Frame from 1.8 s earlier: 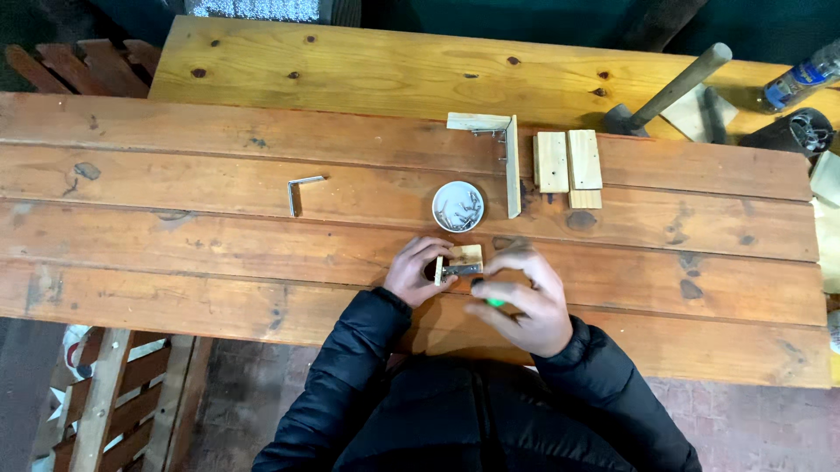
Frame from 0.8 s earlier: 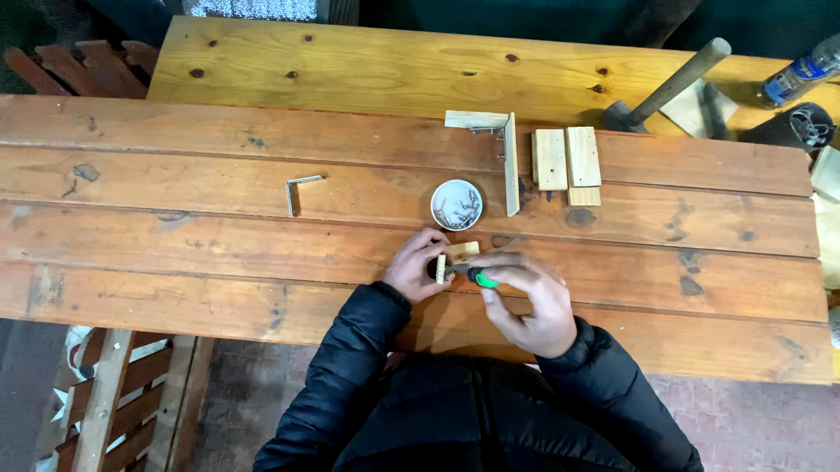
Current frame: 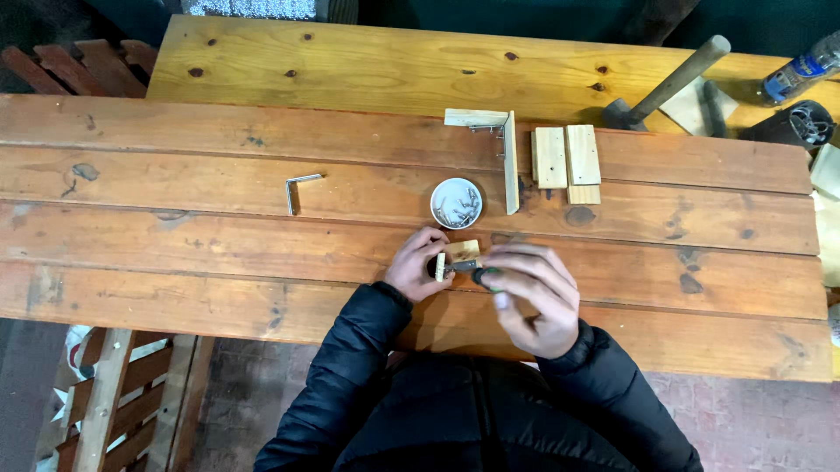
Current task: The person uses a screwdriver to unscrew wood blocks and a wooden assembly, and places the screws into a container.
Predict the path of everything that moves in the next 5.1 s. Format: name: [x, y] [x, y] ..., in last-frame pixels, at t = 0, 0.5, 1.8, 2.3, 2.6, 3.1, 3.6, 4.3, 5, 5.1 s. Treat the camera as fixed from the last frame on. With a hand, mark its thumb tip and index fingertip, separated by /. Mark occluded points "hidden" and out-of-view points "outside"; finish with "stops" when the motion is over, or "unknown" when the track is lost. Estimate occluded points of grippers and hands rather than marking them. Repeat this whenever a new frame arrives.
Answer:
green and black screwdriver: [480, 275] [482, 283] [492, 275] [522, 277] [497, 273] [471, 277] [467, 273] [488, 281] [545, 276] [532, 282]
small wood block with holes: [462, 253] [463, 253] [463, 253] [463, 255] [460, 249] [463, 248] [459, 248] [462, 255] [530, 256] [527, 249]
small wood block with holes: [440, 266] [440, 266] [439, 267] [439, 267] [437, 266] [437, 270] [435, 268] [415, 253] [417, 247] [430, 253]
metal L-bracket: [458, 266] [458, 265] [458, 265] [458, 267] [452, 266] [446, 271] [445, 271] [439, 272] [435, 264] [439, 274]
left hand: [454, 277]/[450, 263] [453, 275]/[448, 263] [453, 275]/[447, 263] [452, 274]/[448, 262] [451, 273]/[448, 261] [448, 280]/[446, 258] [448, 276]/[446, 259] [441, 264]/[438, 225] [433, 248]/[434, 233] [441, 255]/[439, 244]
right hand: [492, 287]/[479, 274] [479, 289]/[481, 274] [485, 279]/[501, 266] [507, 274]/[509, 261] [468, 267]/[470, 263] [460, 277]/[470, 274] [461, 276]/[460, 264] [475, 282]/[469, 265] [522, 272]/[524, 260] [510, 273]/[511, 265]

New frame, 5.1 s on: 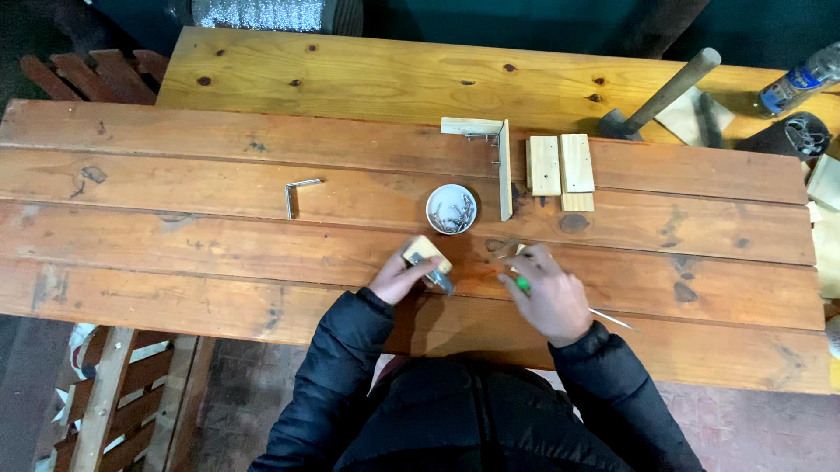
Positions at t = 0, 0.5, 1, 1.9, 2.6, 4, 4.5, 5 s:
green and black screwdriver: [526, 285] [497, 305] [499, 282] [514, 249] [513, 244] [493, 237] [489, 236] [484, 237]
small wood block with holes: [427, 256] [463, 301] [470, 276] [455, 267] stops
metal L-bracket: [436, 277] [445, 306] [465, 268] [450, 262] stops
left hand: [438, 258]/[436, 248] [468, 304]/[465, 303] [466, 310]/[452, 255] [452, 283]/[451, 255] stops
right hand: [504, 276]/[506, 268] [477, 307]/[465, 281] [482, 295]/[485, 265] [509, 247]/[514, 230] [505, 241]/[509, 227] [482, 241]/[497, 221] [482, 230]/[496, 216] [476, 237]/[482, 225]

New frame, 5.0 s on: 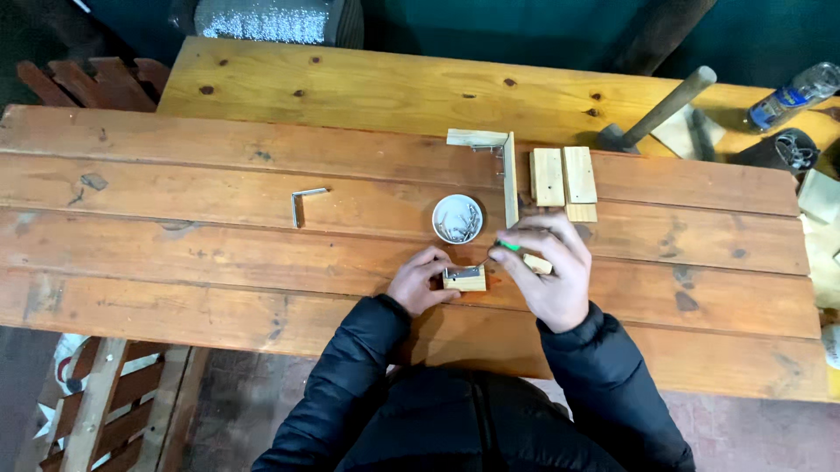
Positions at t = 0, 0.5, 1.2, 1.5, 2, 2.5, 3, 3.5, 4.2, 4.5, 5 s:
green and black screwdriver: [503, 246] [511, 249] [518, 242] [518, 239] [512, 244] [517, 234] [519, 241] [519, 236] [520, 238] [528, 250] [488, 269]
right hand: [495, 246]/[501, 235] [515, 242]/[516, 228] [543, 233]/[518, 217] [534, 232]/[526, 210] [526, 236]/[512, 221] [523, 228]/[522, 203] [539, 236]/[523, 214] [532, 230]/[530, 208] [530, 237]/[537, 198] [500, 240]/[501, 228] [478, 269]/[485, 268]

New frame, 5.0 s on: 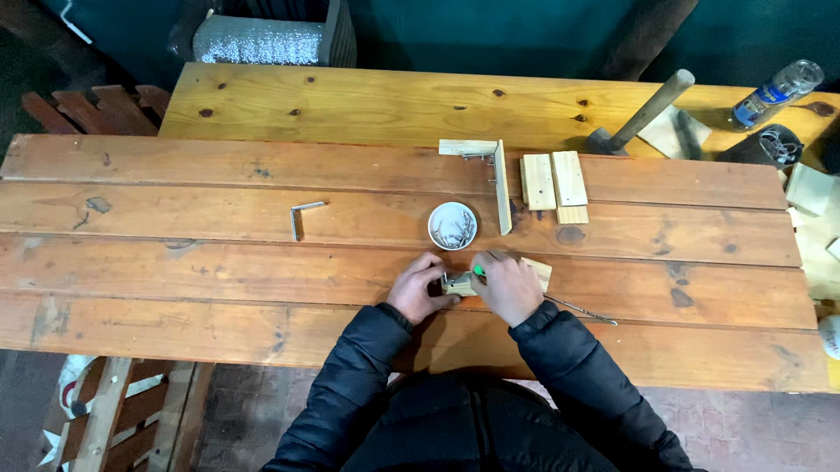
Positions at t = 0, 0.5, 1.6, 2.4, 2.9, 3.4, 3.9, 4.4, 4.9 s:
green and black screwdriver: [483, 273] [496, 230] [476, 255] [467, 257] [462, 267] [462, 264] [460, 269] [454, 270] [462, 275]
left hand: [458, 300]/[448, 281] [459, 301]/[458, 274] [459, 301]/[460, 268] [457, 300]/[456, 273] stops
right hand: [474, 274]/[481, 272] [490, 241]/[478, 198] [460, 261]/[468, 237] [461, 261]/[463, 242] [451, 270]/[450, 254] [456, 267]/[451, 251] [463, 265]/[446, 255] [451, 271]/[442, 258] [470, 271]/[446, 263]

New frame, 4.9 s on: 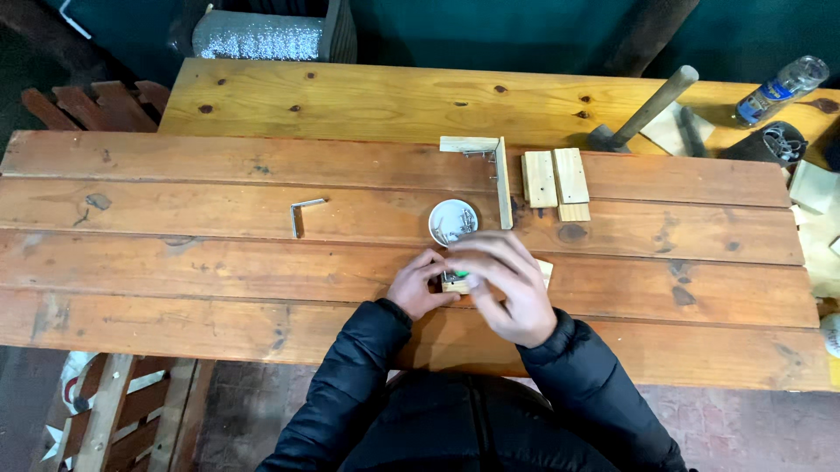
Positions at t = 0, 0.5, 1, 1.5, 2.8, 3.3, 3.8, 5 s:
green and black screwdriver: [462, 274] [459, 265] [467, 265] [469, 281] [489, 246] [486, 292] [486, 295] [556, 283]
small wood block with holes: [457, 285] [458, 281] [456, 285] [450, 285] [464, 286] [463, 286] [462, 288] [534, 270]
metal L-bracket: [449, 278] [448, 276] [452, 277] [446, 278] [459, 280] [438, 290] [321, 204] [299, 211]
left hand: [459, 297]/[453, 271] [462, 297]/[454, 273] [460, 298]/[458, 272] [458, 300]/[456, 273] [464, 303]/[452, 277] [438, 269]/[441, 264] [311, 217]/[313, 213] [400, 248]/[404, 236]
right hand: [469, 270]/[445, 262] [456, 267]/[449, 253] [474, 265]/[452, 253] [458, 284]/[467, 284] [472, 246]/[470, 235] [473, 307]/[470, 280] [473, 307]/[473, 286] [534, 293]/[543, 262]

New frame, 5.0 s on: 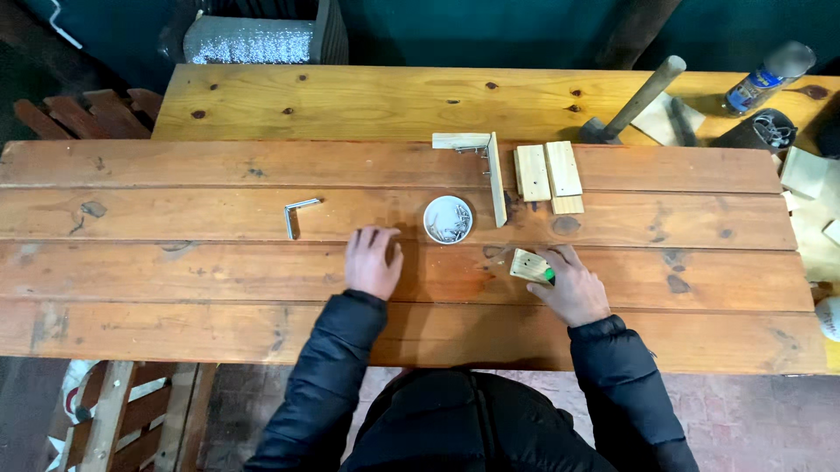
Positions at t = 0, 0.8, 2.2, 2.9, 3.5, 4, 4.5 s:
green and black screwdriver: [551, 275] [626, 184] [612, 170] [597, 143] [494, 134] [535, 144] [508, 208]
small wood block with holes: [530, 269] [603, 174] [593, 163] hidden hidden [591, 168] [591, 168]
small wood block with holes: [529, 264] [604, 170] [594, 159] hidden hidden [593, 165] [593, 165]
large L-shaped wooden assembly: [490, 160] [490, 160] [490, 160] [490, 160] [491, 164] [487, 178] [470, 223]
left hand: [395, 246]/[398, 233] [409, 265]/[414, 246] [409, 265]/[413, 248] [409, 266]/[413, 249] [412, 266]/[406, 259] [410, 257]/[411, 245] [496, 250]/[446, 198]
right hand: [530, 287]/[537, 255] [589, 190]/[622, 183] [582, 176]/[612, 165] [572, 144]/[587, 137] [489, 150]/[491, 138] [490, 149]/[498, 136] [462, 195]/[473, 183]

